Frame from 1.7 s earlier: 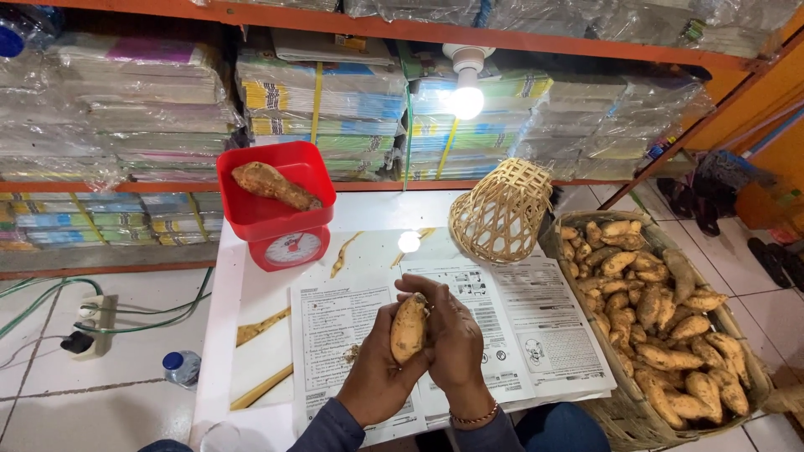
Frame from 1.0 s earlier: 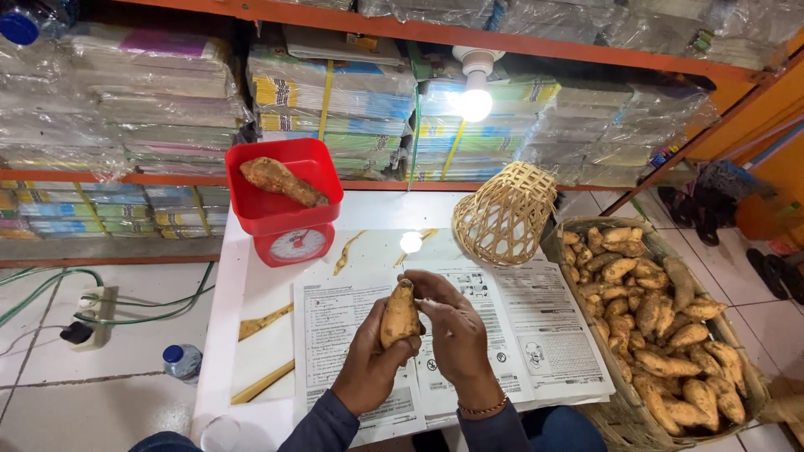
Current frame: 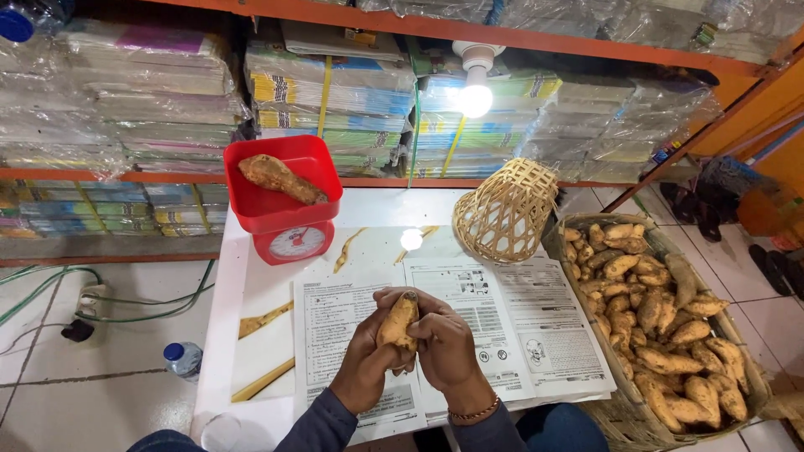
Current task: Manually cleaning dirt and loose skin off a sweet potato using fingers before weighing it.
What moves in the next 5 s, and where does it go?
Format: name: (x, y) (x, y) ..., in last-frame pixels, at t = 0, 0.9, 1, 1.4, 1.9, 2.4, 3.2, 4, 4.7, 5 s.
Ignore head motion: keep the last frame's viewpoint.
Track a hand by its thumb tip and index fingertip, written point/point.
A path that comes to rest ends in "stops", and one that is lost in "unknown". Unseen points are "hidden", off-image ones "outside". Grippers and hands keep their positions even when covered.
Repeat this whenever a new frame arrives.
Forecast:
left hand: (404, 354)/(421, 315) (401, 359)/(424, 312) (399, 358)/(422, 309) (404, 355)/(426, 310) (429, 343)/(418, 298) (432, 342)/(420, 299) (429, 342)/(419, 298) (420, 327)/(402, 295) (418, 331)/(397, 293) (421, 336)/(398, 294)
right hand: (417, 335)/(384, 305) (420, 337)/(386, 312) (428, 295)/(383, 306) (433, 282)/(386, 311) (424, 316)/(394, 294) (428, 312)/(398, 301) (422, 328)/(397, 300) (440, 324)/(435, 321) (406, 329)/(387, 284) (409, 334)/(390, 292)

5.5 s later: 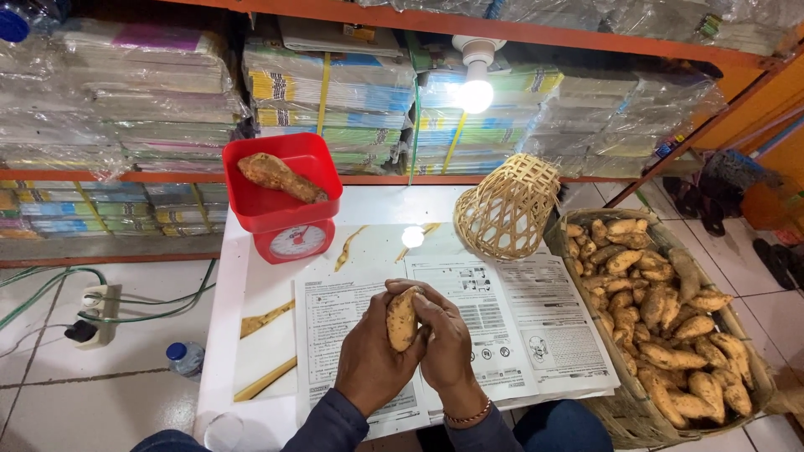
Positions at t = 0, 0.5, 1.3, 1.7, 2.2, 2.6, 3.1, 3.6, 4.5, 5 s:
right hand: (414, 300)/(392, 290) (413, 317)/(390, 291) (410, 309)/(392, 287) (417, 320)/(393, 285) (418, 326)/(393, 286) (414, 318)/(394, 287) (412, 327)/(393, 290) (434, 298)/(402, 284) (419, 325)/(391, 292) (409, 331)/(390, 293)

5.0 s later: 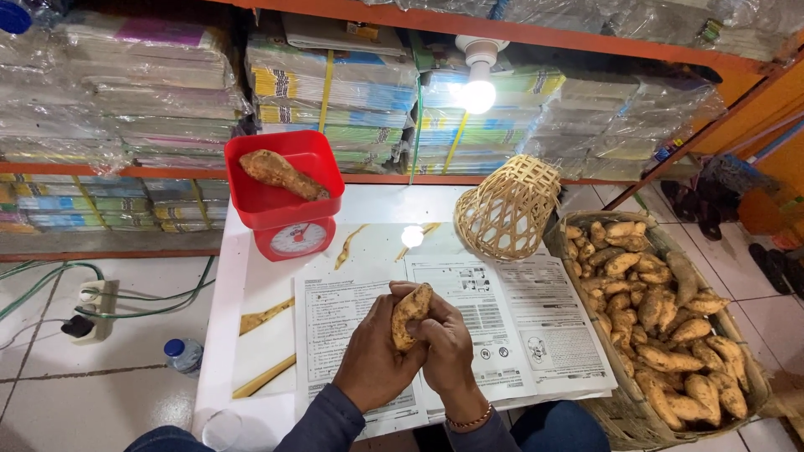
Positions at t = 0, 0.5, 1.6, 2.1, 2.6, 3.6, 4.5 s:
left hand: (421, 339)/(414, 298) (424, 338)/(414, 298) (426, 340)/(412, 306) (424, 340)/(413, 308) (424, 342)/(417, 304) (372, 291)/(410, 297) (387, 300)/(417, 298)
right hand: (411, 330)/(392, 292) (419, 318)/(393, 294) (419, 326)/(395, 298) (415, 332)/(394, 298) (422, 335)/(393, 292) (415, 326)/(413, 326) (409, 331)/(387, 294)

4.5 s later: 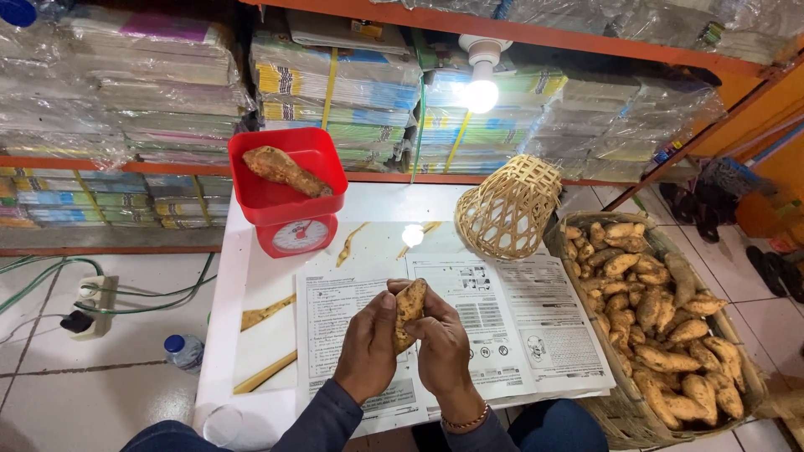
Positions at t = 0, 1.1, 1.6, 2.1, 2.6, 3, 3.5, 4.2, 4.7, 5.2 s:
light tan sweet potato: (407, 314) (410, 323) (391, 300) (396, 304) (404, 303) (403, 304) (405, 307) (409, 313) stops
left hand: (391, 297)/(420, 295) (394, 296)/(427, 310) (402, 316)/(409, 285) (376, 285)/(407, 293) (421, 323)/(416, 284) (414, 335)/(415, 291) (428, 322)/(423, 302) (429, 337)/(426, 294) (424, 341)/(426, 301) (418, 343)/(424, 293)
right hand: (411, 328)/(389, 291) (426, 320)/(395, 295) (425, 350)/(430, 354) (403, 335)/(399, 277) (434, 300)/(422, 292) (417, 331)/(405, 275) (435, 319)/(415, 275) (427, 324)/(401, 291) (433, 324)/(404, 289) (428, 314)/(405, 304)

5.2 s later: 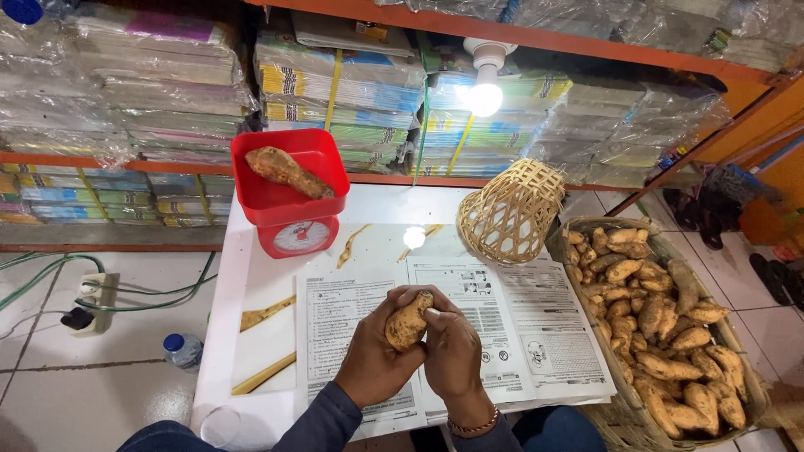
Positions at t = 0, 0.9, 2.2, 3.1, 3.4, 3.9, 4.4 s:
left hand: (418, 347)/(424, 296) (418, 346)/(425, 299) (431, 367)/(429, 347) (430, 364)/(428, 340) (437, 363)/(426, 339) (436, 347)/(418, 303) (428, 344)/(418, 301)
right hand: (428, 318)/(405, 308) (423, 312)/(402, 310) (448, 278)/(408, 303) (413, 296)/(393, 311) (435, 287)/(398, 301) (411, 341)/(393, 291) (419, 343)/(391, 298)

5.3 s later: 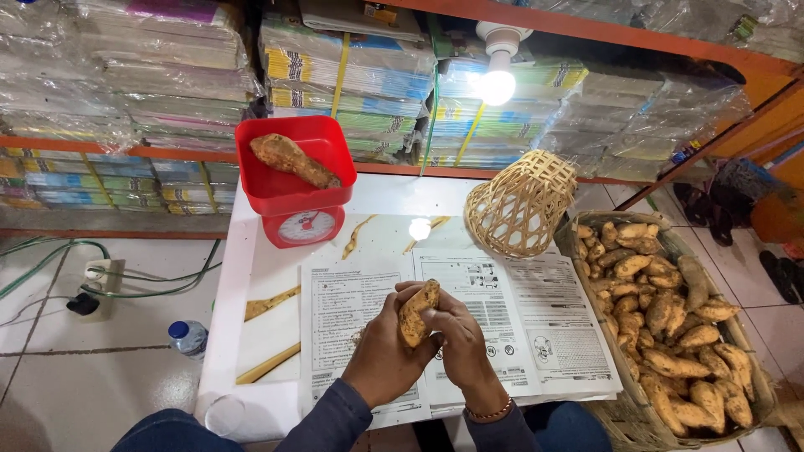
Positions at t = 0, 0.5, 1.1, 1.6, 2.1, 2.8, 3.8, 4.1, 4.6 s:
light tan sweet potato: (416, 313) (416, 313) (418, 313) (402, 304) (397, 302) (406, 303) (399, 300) (395, 296) (387, 294)
left hand: (434, 337)/(425, 288) (436, 337)/(427, 287) (444, 341)/(431, 288) (415, 300)/(424, 288) (375, 277)/(407, 283) (390, 285)/(422, 285) (383, 282)/(410, 292) (381, 284)/(399, 302) (367, 278)/(398, 285)
right hand: (423, 312)/(398, 288) (424, 329)/(397, 293) (429, 316)/(399, 289) (440, 306)/(430, 272) (414, 326)/(419, 281) (412, 323)/(391, 271) (434, 304)/(437, 270) (406, 311)/(411, 298) (401, 341)/(393, 339)

